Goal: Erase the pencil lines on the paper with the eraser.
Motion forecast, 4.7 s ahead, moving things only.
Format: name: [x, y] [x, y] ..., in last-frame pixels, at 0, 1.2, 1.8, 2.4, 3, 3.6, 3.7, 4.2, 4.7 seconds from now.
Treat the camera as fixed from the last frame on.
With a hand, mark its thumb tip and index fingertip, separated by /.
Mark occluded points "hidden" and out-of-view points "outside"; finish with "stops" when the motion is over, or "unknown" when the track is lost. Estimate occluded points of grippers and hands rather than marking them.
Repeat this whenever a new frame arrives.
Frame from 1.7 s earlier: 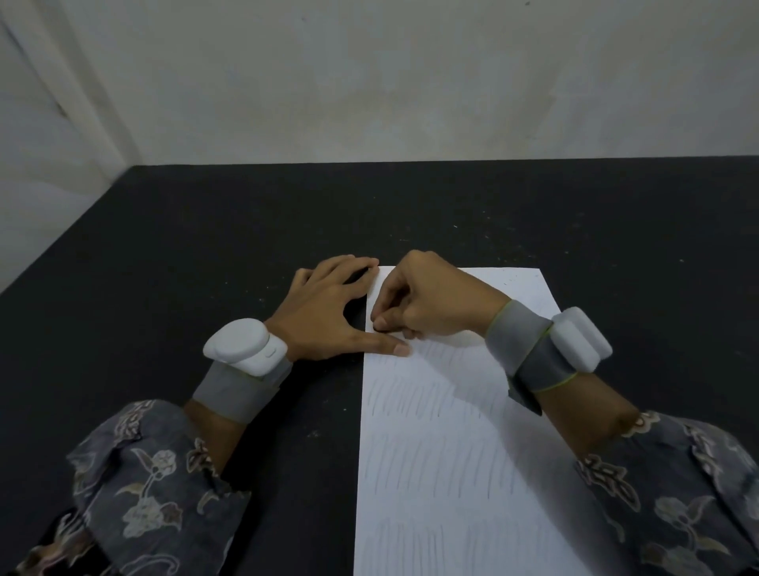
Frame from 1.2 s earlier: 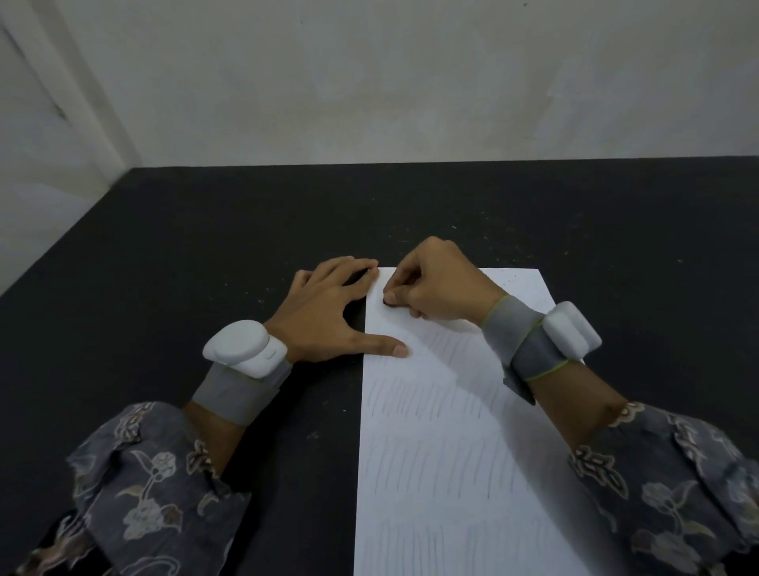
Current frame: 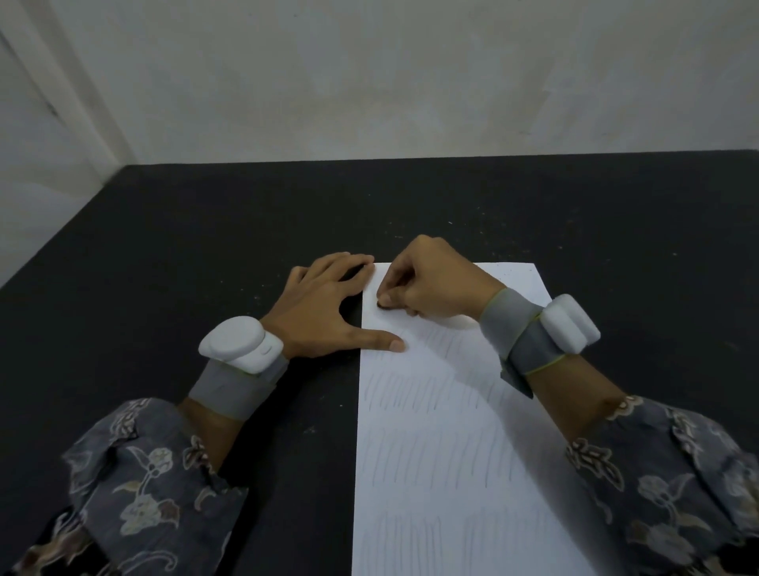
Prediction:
small black eraser: [382, 304] [414, 227] [409, 278] [375, 277] [366, 292] [365, 300] [368, 292] [369, 289] [371, 283]
white paper sheet with pencil lines: [470, 404] [470, 404] [472, 379] [452, 374] stops
left hand: [400, 342]/[378, 262] [402, 330]/[374, 262] [401, 321]/[367, 255] [384, 325]/[367, 251] [386, 335]/[370, 248] stops
right hand: [379, 298]/[376, 295] [420, 224]/[402, 229] [408, 268]/[405, 274] [375, 274]/[367, 265] [366, 286]/[357, 283] [369, 291]/[359, 292] [371, 286]/[361, 285] [373, 282]/[366, 285] [374, 275]/[367, 277]

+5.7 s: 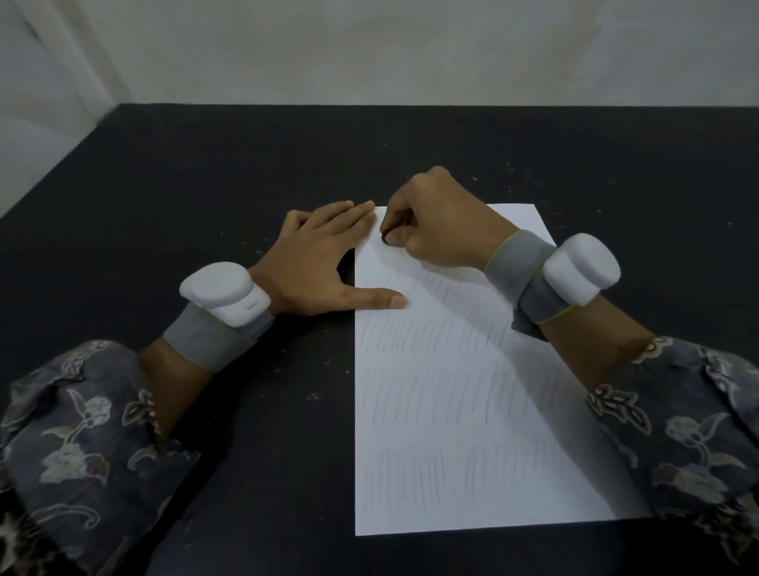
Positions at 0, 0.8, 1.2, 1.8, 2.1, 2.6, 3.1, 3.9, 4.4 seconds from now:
small black eraser: [385, 238] [381, 260] [381, 256] [386, 242] [390, 230] [388, 234] [390, 236] [413, 224] [406, 241]
left hand: [401, 296]/[380, 206] [399, 296]/[380, 207] [398, 298]/[382, 206] [401, 298]/[380, 207] [411, 277]/[387, 209] [409, 274]/[389, 207] [406, 281]/[394, 206] [408, 275]/[396, 204] [408, 281]/[401, 211]
right hand: [391, 229]/[381, 227] [381, 251]/[372, 250] [381, 249]/[373, 248] [384, 239]/[376, 234] [396, 233]/[387, 226] [389, 233]/[381, 228] [391, 228]/[380, 223] [414, 220]/[407, 214] [408, 232]/[399, 226]

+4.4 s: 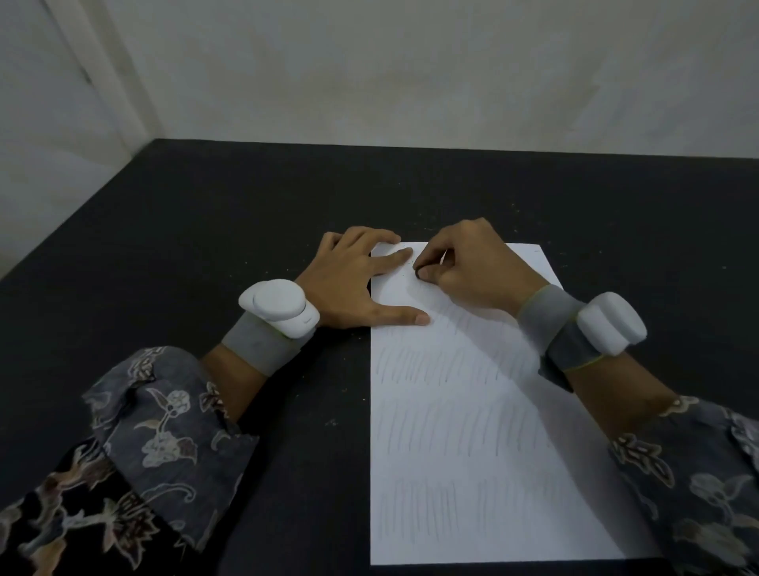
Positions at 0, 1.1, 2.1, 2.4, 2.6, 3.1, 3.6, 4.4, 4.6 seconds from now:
small black eraser: [419, 274] [420, 268] [426, 263] [417, 272] [415, 278] [424, 255] [418, 274] [418, 268] [405, 291]
right hand: [421, 266]/[412, 260] [423, 260]/[414, 254] [429, 254]/[420, 250] [419, 265]/[410, 261] [416, 272]/[406, 269] [428, 252]/[420, 251] [419, 268]/[411, 267] [421, 262]/[412, 259] [408, 284]/[398, 282]

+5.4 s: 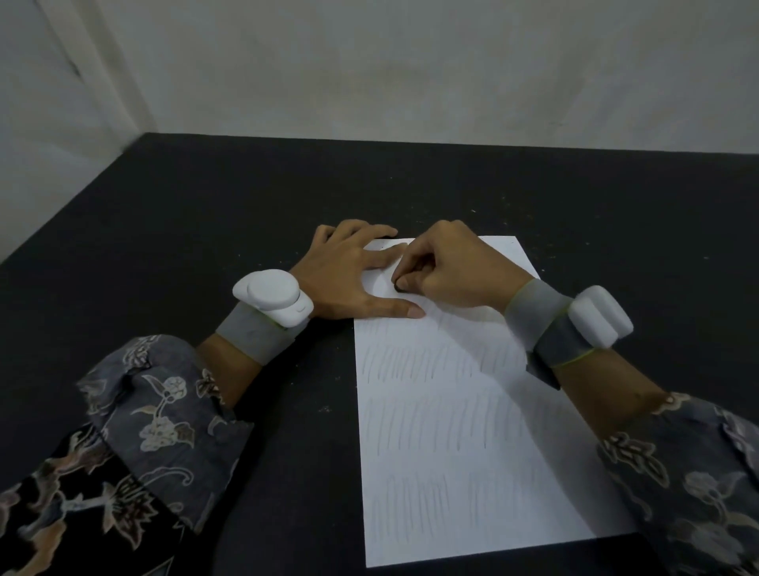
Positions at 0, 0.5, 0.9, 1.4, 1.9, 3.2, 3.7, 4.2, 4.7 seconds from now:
small black eraser: [398, 287] [405, 271] [406, 267] [411, 259] [403, 276] [417, 245] [402, 285] [404, 288] [416, 268]
right hand: [400, 280]/[390, 277] [407, 262]/[400, 261] [408, 256]/[401, 257] [412, 249]/[405, 247] [406, 266]/[398, 265] [425, 243]/[414, 245] [404, 276]/[396, 274] [406, 282]/[397, 280] [417, 257]/[410, 255]

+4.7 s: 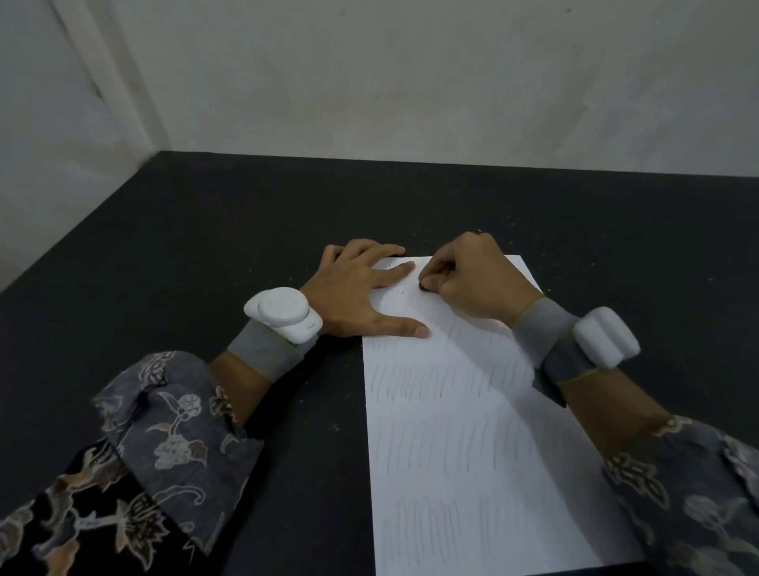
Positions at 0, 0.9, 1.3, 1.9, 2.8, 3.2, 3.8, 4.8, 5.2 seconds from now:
small black eraser: [423, 286] [428, 277] [425, 280] [423, 289] [422, 301] [430, 262] [429, 249] [418, 307] [414, 314]
left hand: [424, 326]/[416, 261] [423, 325]/[416, 259] [423, 325]/[417, 260] [424, 325]/[416, 261] [423, 325]/[417, 261] [424, 326]/[415, 256] [424, 328]/[414, 253] [429, 337]/[422, 264] [432, 342]/[427, 267]
right hand: [424, 276]/[417, 274] [431, 268]/[423, 266] [430, 267]/[424, 268] [427, 275]/[422, 274] [422, 285]/[415, 284] [434, 264]/[418, 271] [435, 250]/[414, 251] [419, 298]/[411, 301] [421, 303]/[407, 307]

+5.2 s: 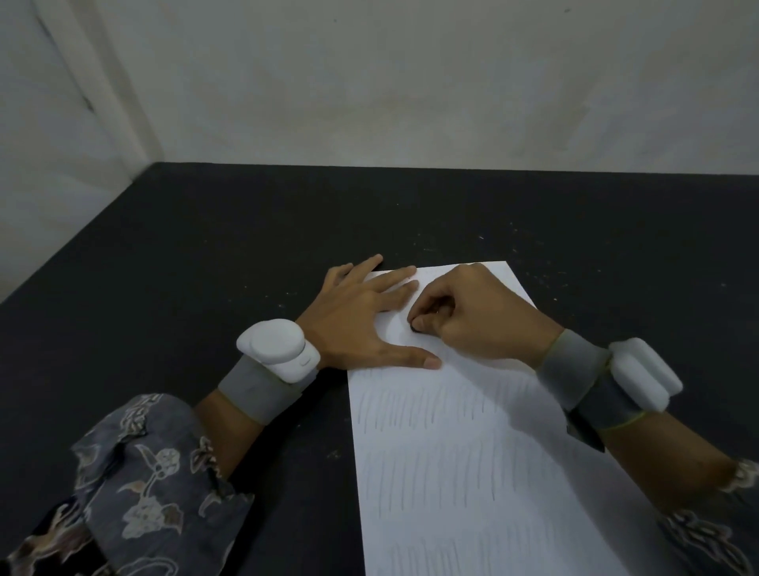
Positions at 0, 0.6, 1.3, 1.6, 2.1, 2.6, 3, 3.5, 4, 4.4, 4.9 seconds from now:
small black eraser: [414, 328] [429, 298] [418, 320] [429, 297] [423, 311] [439, 265] [455, 253] [426, 318] stops
right hand: [420, 316]/[407, 320] [430, 289]/[420, 285] [427, 308]/[415, 312] [434, 288]/[426, 289] [429, 300]/[420, 301] [445, 268]/[429, 271] [462, 254]/[440, 255] [427, 313]/[419, 312] [431, 307]/[419, 312] [437, 307]/[425, 313] [435, 305]/[424, 306]

